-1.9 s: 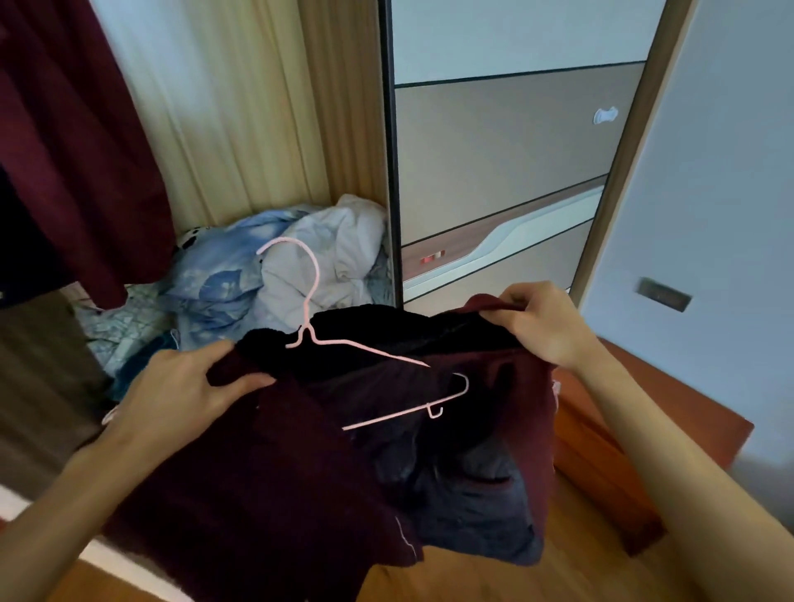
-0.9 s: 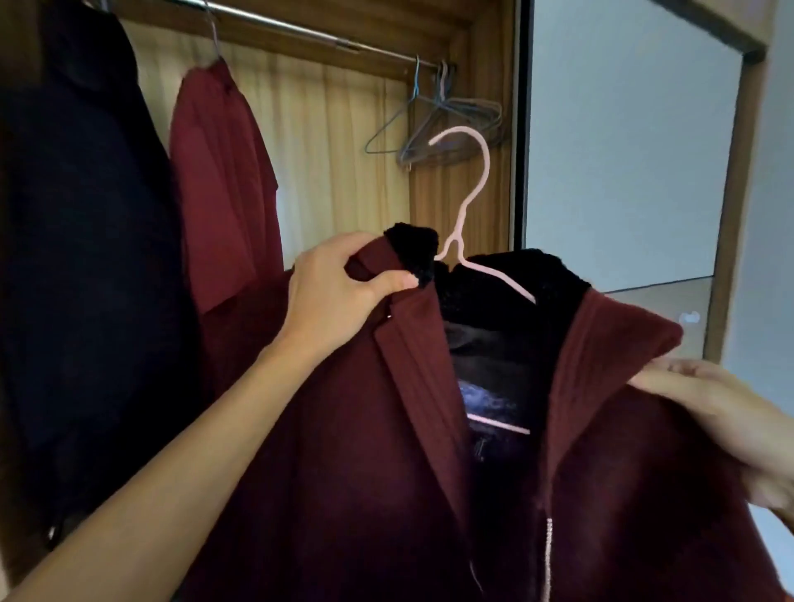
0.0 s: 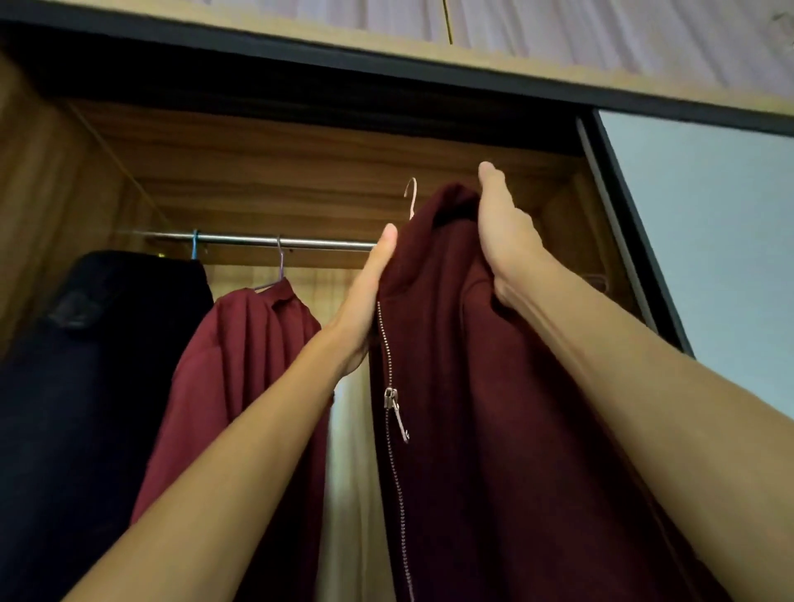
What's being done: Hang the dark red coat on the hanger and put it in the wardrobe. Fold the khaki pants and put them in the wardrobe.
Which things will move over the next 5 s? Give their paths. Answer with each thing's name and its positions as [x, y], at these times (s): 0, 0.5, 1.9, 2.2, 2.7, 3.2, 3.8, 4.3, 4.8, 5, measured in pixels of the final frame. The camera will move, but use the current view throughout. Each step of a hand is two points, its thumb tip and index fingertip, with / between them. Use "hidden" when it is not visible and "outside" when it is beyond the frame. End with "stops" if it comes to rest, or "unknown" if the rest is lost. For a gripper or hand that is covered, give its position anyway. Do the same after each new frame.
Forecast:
dark red coat: [496, 428] [404, 422] outside outside hidden hidden hidden hidden hidden hidden
pink clothes hanger: [412, 213] [377, 290] [298, 311] hidden hidden hidden hidden hidden hidden hidden
left hand: [401, 237]/[432, 257] [382, 341]/[354, 348] outside unknown
right hand: [485, 165]/[466, 213] [425, 267]/[420, 300] unknown

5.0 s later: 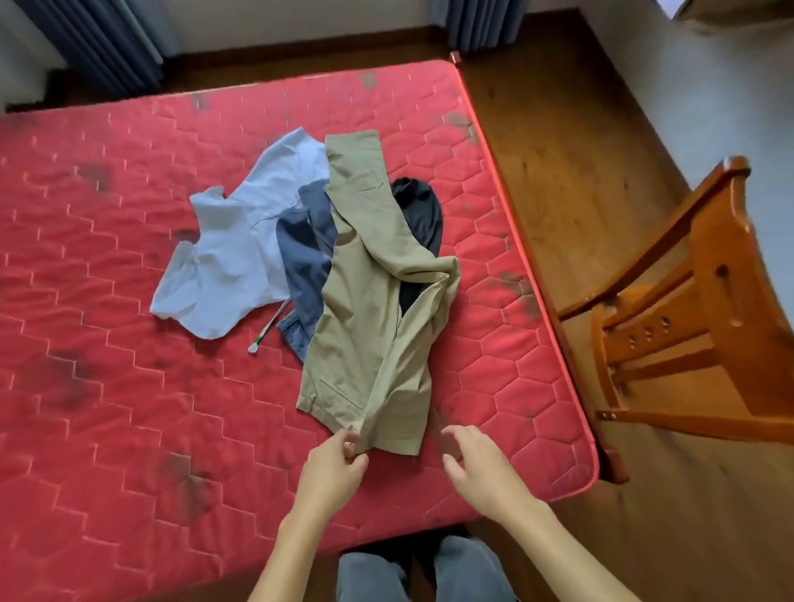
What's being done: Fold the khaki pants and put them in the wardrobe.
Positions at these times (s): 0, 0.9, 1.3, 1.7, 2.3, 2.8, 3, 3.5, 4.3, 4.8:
khaki pants: [372, 310] [370, 307] [353, 305] [305, 388] outside outside outside hidden outside outside
left hand: [365, 455]/[365, 436] [338, 415]/[333, 421] [303, 384]/[293, 403] [254, 419]/[226, 448] outside unknown
right hand: [445, 453]/[442, 428] [410, 427]/[427, 399] [379, 418]/[375, 400] [397, 447]/[390, 423] unknown

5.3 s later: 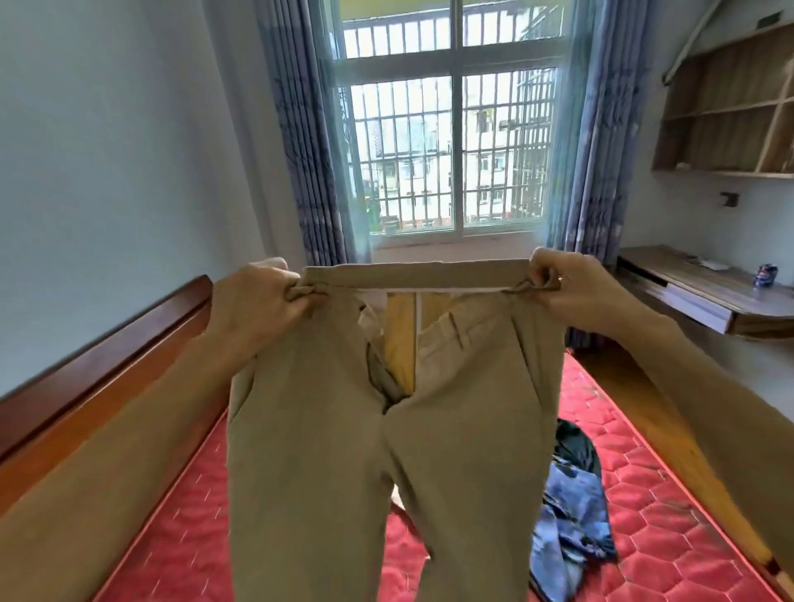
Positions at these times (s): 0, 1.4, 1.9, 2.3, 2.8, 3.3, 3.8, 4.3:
khaki pants: [391, 428] [411, 296] [356, 312] [294, 333] [224, 310] [274, 411] [324, 576] outside
left hand: [331, 283]/[295, 308] [363, 220]/[335, 191] [324, 242]/[328, 243] [283, 277]/[269, 264] [191, 237]/[183, 236] [252, 408]/[249, 391] outside outside
right hand: [532, 292]/[536, 287] [434, 200]/[428, 196] [384, 274]/[381, 249] [308, 268]/[316, 262] [250, 231]/[241, 226] [320, 389]/[312, 386] outside outside

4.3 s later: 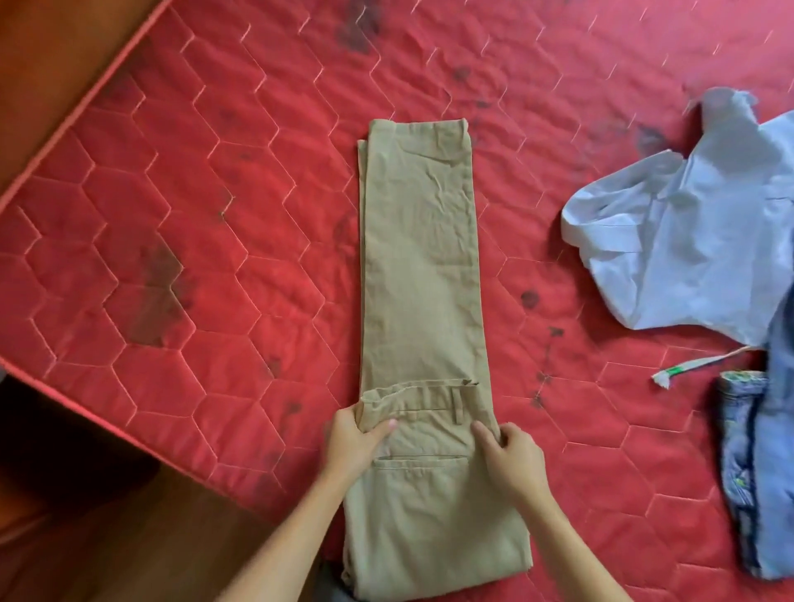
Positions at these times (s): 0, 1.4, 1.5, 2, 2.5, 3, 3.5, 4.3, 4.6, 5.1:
khaki pants: [428, 372] [473, 460] [460, 418] [434, 369] [461, 423] [457, 512] [463, 395] [475, 473] outside hidden
left hand: [399, 422]/[389, 416] [345, 511]/[391, 511] [365, 464]/[383, 453] [401, 413]/[370, 407] [399, 460]/[381, 433] [404, 542]/[368, 501] [416, 331]/[397, 367] [434, 427]/[423, 435] outside unknown
right hand: [480, 422]/[497, 451] [609, 489]/[534, 497] [589, 439]/[522, 433] [481, 444]/[497, 453] [487, 529]/[497, 531] [534, 583]/[540, 543] [502, 379]/[513, 369] [530, 513]/[500, 482] outside unknown

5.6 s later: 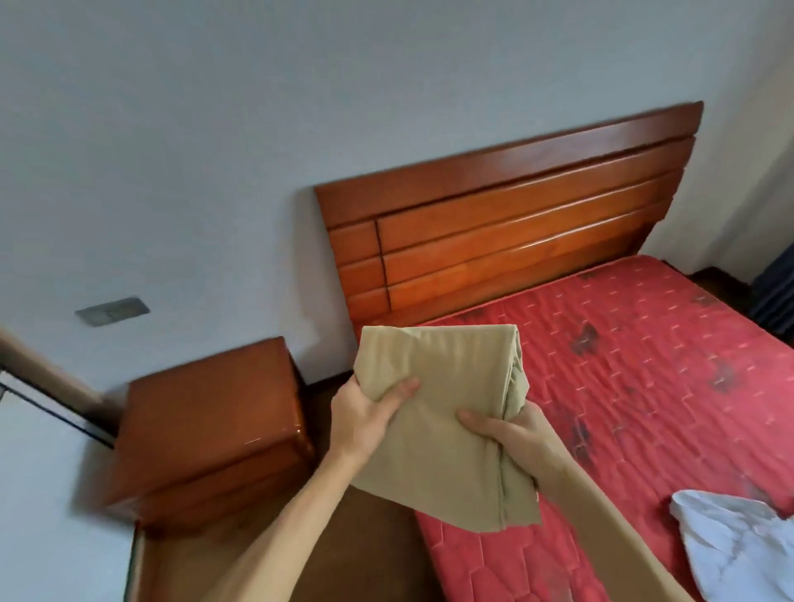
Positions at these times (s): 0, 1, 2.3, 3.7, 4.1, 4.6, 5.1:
khaki pants: [443, 422] outside outside outside outside outside outside
sliding wardrobe door with white latch: [50, 503] outside outside hidden hidden hidden hidden
left hand: [415, 376]/[394, 374] outside outside outside outside outside outside
right hand: [462, 417]/[465, 402] [21, 323]/[25, 312] outside outside outside outside outside

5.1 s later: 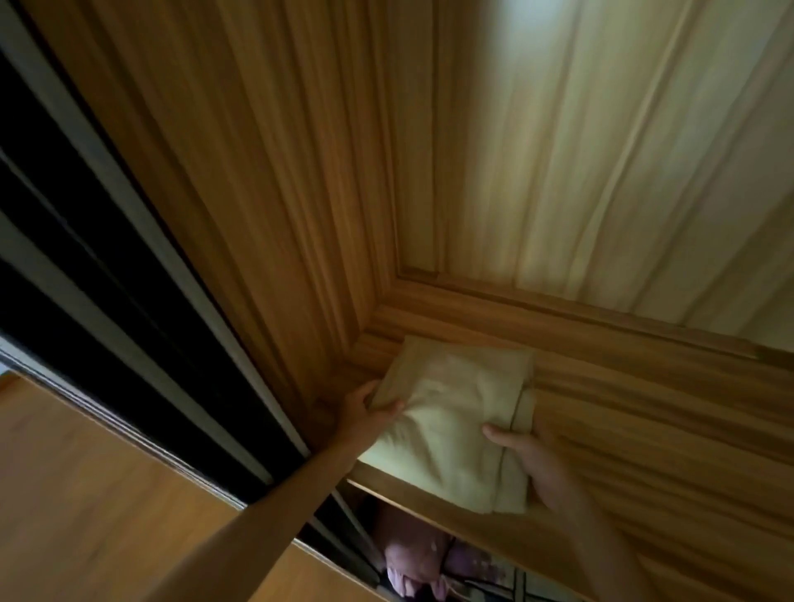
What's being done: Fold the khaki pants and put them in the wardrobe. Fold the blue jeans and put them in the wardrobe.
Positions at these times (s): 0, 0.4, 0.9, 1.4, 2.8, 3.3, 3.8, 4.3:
khaki pants: [453, 422] [415, 402] [390, 398] [368, 413] hidden hidden hidden hidden
left hand: [404, 405]/[395, 390] [363, 379]/[354, 348] [346, 433]/[339, 401] [339, 487]/[344, 474] unknown
right hand: [477, 429]/[494, 401] [427, 413]/[465, 384] [396, 407]/[431, 363] [415, 513]/[412, 469] outside unknown

